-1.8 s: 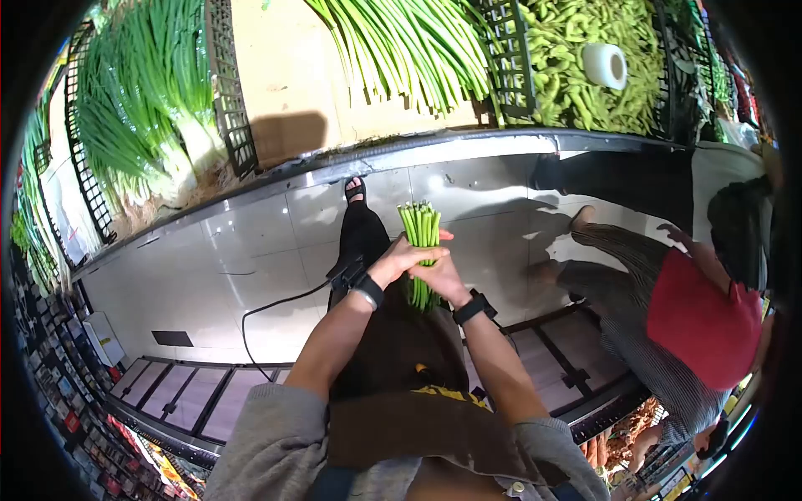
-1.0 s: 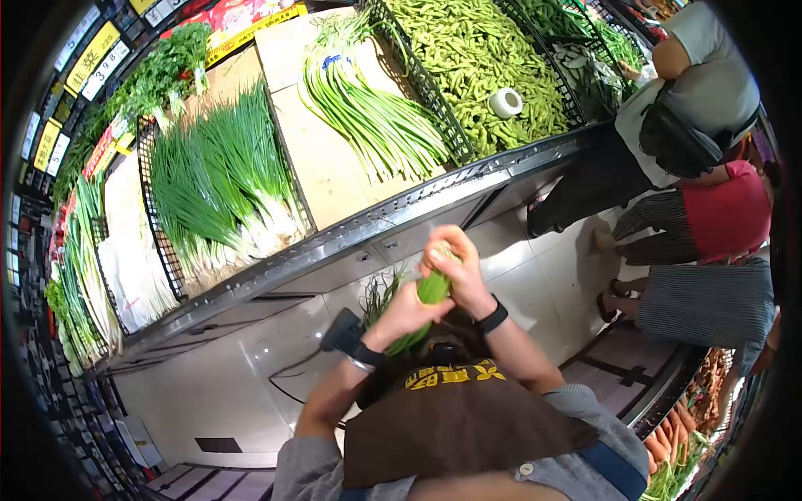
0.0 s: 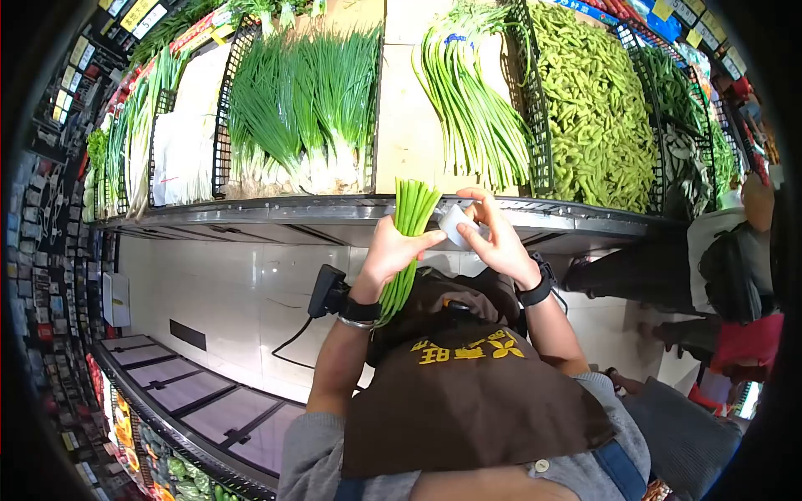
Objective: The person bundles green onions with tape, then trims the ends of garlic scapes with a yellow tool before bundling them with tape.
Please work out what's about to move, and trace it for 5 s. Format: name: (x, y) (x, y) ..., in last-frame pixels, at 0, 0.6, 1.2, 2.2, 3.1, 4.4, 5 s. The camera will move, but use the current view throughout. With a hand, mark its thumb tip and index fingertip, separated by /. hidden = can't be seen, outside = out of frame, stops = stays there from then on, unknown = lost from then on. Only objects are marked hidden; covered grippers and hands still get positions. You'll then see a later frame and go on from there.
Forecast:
bunch of green garlic scapes: (401, 269) (378, 267) (334, 283) (313, 314) (356, 293) (320, 336) (328, 277)
roll of clear tape: (457, 225) (443, 241) (417, 248) hidden (390, 279) (322, 277) hidden
left hand: (439, 233)/(431, 220) (412, 237)/(411, 238) (388, 234)/(383, 226) (337, 312)/(346, 302) (382, 278)/(377, 271) (313, 358)/(325, 340) (352, 245)/(343, 227)
right hand: (462, 228)/(462, 195) (452, 245)/(440, 215) (399, 219)/(407, 226) (350, 275)/(333, 236) (371, 254)/(369, 263) (324, 308)/(298, 277) (314, 236)/(307, 208)

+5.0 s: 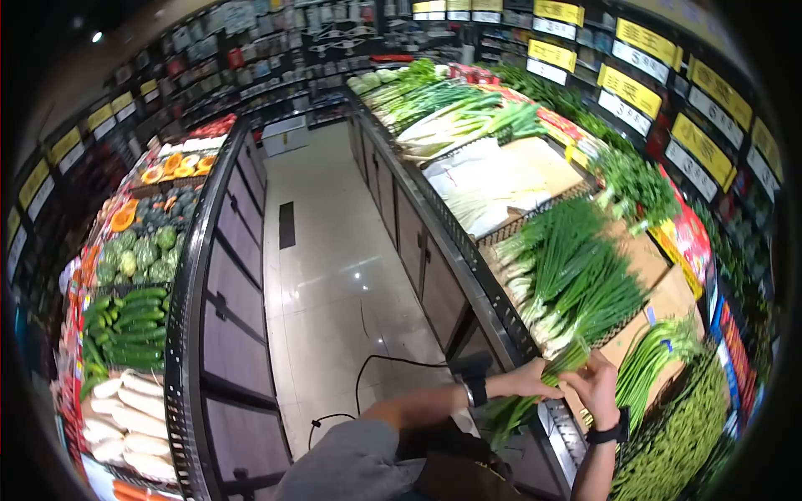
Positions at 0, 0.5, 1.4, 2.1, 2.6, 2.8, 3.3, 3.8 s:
bunch of green garlic scapes: (526, 398) (480, 404) (472, 403) (541, 397) (538, 408) (546, 406) (565, 431) (557, 412)
roll of clear tape: hidden hidden hidden (617, 404) (533, 430) (532, 433) (534, 435) (536, 438)
left hand: (559, 401)/(561, 386) (515, 420)/(525, 382) (512, 421)/(513, 413) (518, 428)/(520, 419) (546, 424)/(547, 394) (552, 412)/(556, 397) (574, 413)/(561, 454) (528, 421)/(529, 412)
right hand: (562, 378)/(575, 363) (525, 398)/(535, 385) (568, 403)/(571, 373) (630, 384)/(625, 372) (548, 403)/(535, 398) (546, 417)/(534, 408) (543, 447)/(552, 412) (534, 425)/(535, 412)

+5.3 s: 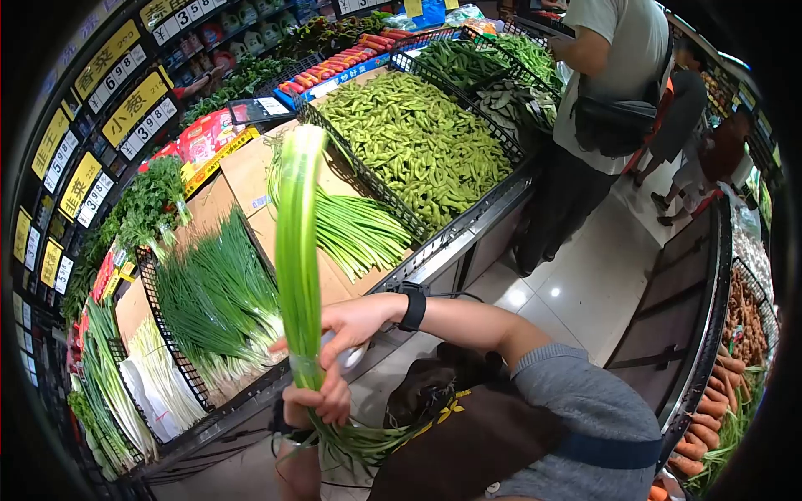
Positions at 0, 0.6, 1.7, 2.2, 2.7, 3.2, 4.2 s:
bunch of green garlic scapes: (305, 338) (303, 331) (320, 303) (288, 256) (296, 264) stops
roll of clear tape: (341, 351) (353, 341) (434, 251) (473, 240) (441, 163) stops
bunch of green garlic scapes: hidden hidden hidden hidden hidden (314, 235) (295, 231)
left hand: (313, 391)/(324, 391) (332, 376)/(325, 372) (219, 295)/(217, 277) (271, 226)/(279, 216) (306, 230)/(296, 235) (324, 244)/(318, 248) (306, 226)/(307, 226)
right hand: (322, 364)/(297, 355) (329, 348)/(322, 343) (423, 237)/(423, 245) (462, 218)/(463, 226) (426, 175)/(415, 167) (355, 231)/(346, 225) (319, 230)/(311, 229)

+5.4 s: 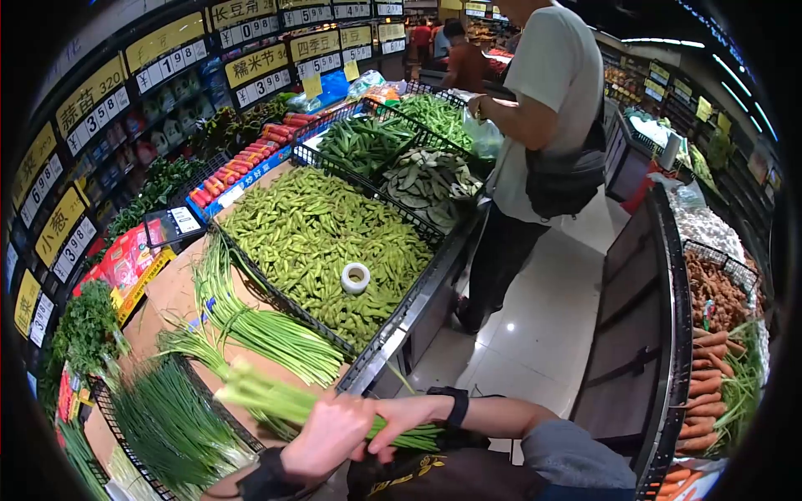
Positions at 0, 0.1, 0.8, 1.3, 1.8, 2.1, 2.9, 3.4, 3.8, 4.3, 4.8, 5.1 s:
bunch of green garlic scapes: (345, 420) (359, 413) (407, 463) (400, 430) (427, 447) (429, 448) (422, 444) (411, 439) (433, 436) (419, 439) (396, 429) (396, 432)
left hand: (357, 422)/(355, 414) (358, 411)/(365, 399) (381, 427)/(385, 418) (382, 408)/(383, 408) (409, 429)/(416, 424) (415, 425)/(421, 424) (432, 436)/(431, 431) (414, 425)/(407, 422) (413, 429)/(411, 406) (396, 417)/(397, 416) (379, 406)/(367, 411) (375, 407)/(375, 409)
right hand: (370, 448)/(341, 424) (379, 447)/(371, 435) (413, 487)/(412, 481) (403, 442)/(403, 441) (422, 457)/(424, 453) (422, 449)/(424, 453) (401, 395)/(395, 384) (419, 456)/(402, 426) (442, 449)/(433, 448) (419, 449)/(416, 445) (395, 438)/(393, 433) (388, 437)/(388, 427)

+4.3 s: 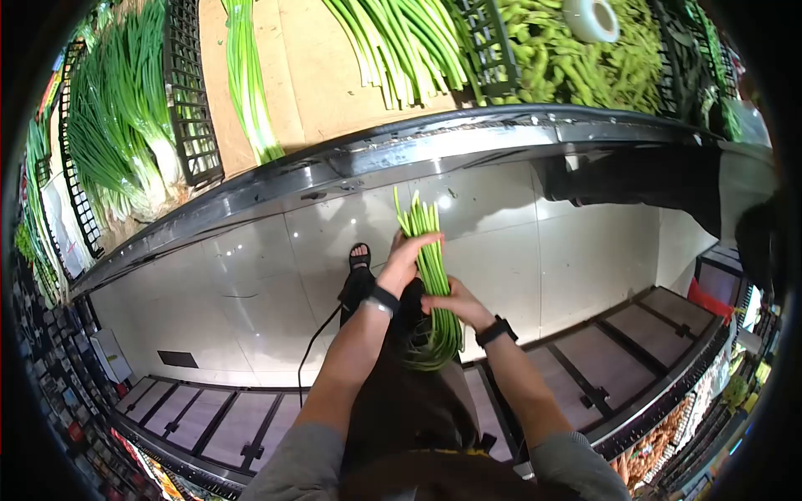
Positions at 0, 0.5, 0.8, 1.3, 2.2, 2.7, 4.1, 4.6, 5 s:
bunch of green garlic scapes: (435, 282) (419, 242) (415, 244) (416, 254) (399, 242) (399, 240) outside (224, 334) (174, 332)
left hand: (436, 229)/(436, 225) (429, 194)/(405, 185) (419, 189)/(415, 190) (421, 199)/(424, 203) (408, 197)/(404, 192) (397, 193)/(397, 197) (277, 495)/(267, 472) (258, 304)/(246, 281) (149, 227)/(146, 246)
right hand: (424, 297)/(424, 285) (407, 250)/(410, 239) (401, 242)/(411, 226) (398, 265)/(407, 256) (382, 249)/(392, 233) (378, 241)/(392, 228) outside (467, 136)/outside (607, 27)/outside

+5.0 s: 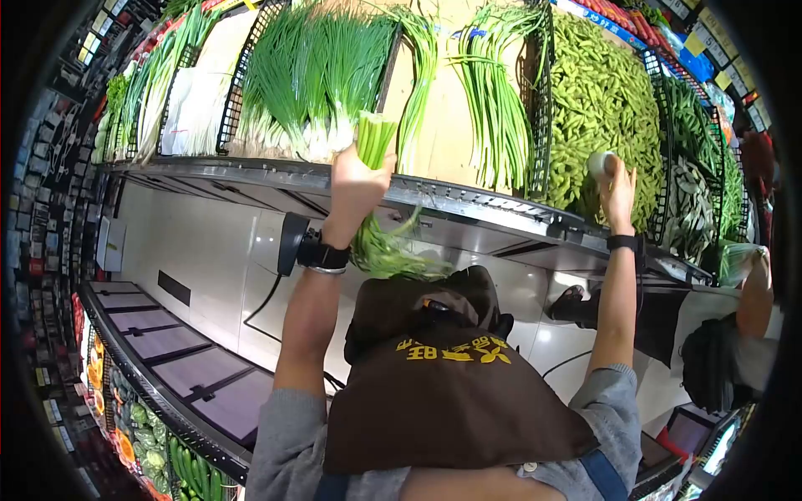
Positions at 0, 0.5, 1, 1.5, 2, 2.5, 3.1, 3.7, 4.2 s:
roll of clear tape: (603, 165) (454, 217) (423, 253) (393, 253) (349, 238) hidden hidden hidden hidden
bunch of green garlic scapes: (366, 207) (386, 250) (342, 236) (324, 251) (301, 249) (240, 286) (360, 215) (320, 246) (269, 302)
left hand: (399, 163)/(388, 168) (431, 223)/(428, 215) (388, 213)/(378, 205) (367, 233)/(364, 203) (322, 219)/(311, 211) (240, 317)/(293, 311) (393, 203)/(384, 183) (342, 266)/(351, 218) (283, 326)/(319, 294)
right hand: (606, 173)/(612, 156) (460, 221)/(461, 192) (412, 227)/(416, 232) (378, 218)/(389, 235) (330, 242)/(339, 226) (287, 288)/(246, 231) (332, 188)/(378, 164) (318, 243)/(334, 205) (286, 316)/(266, 257)

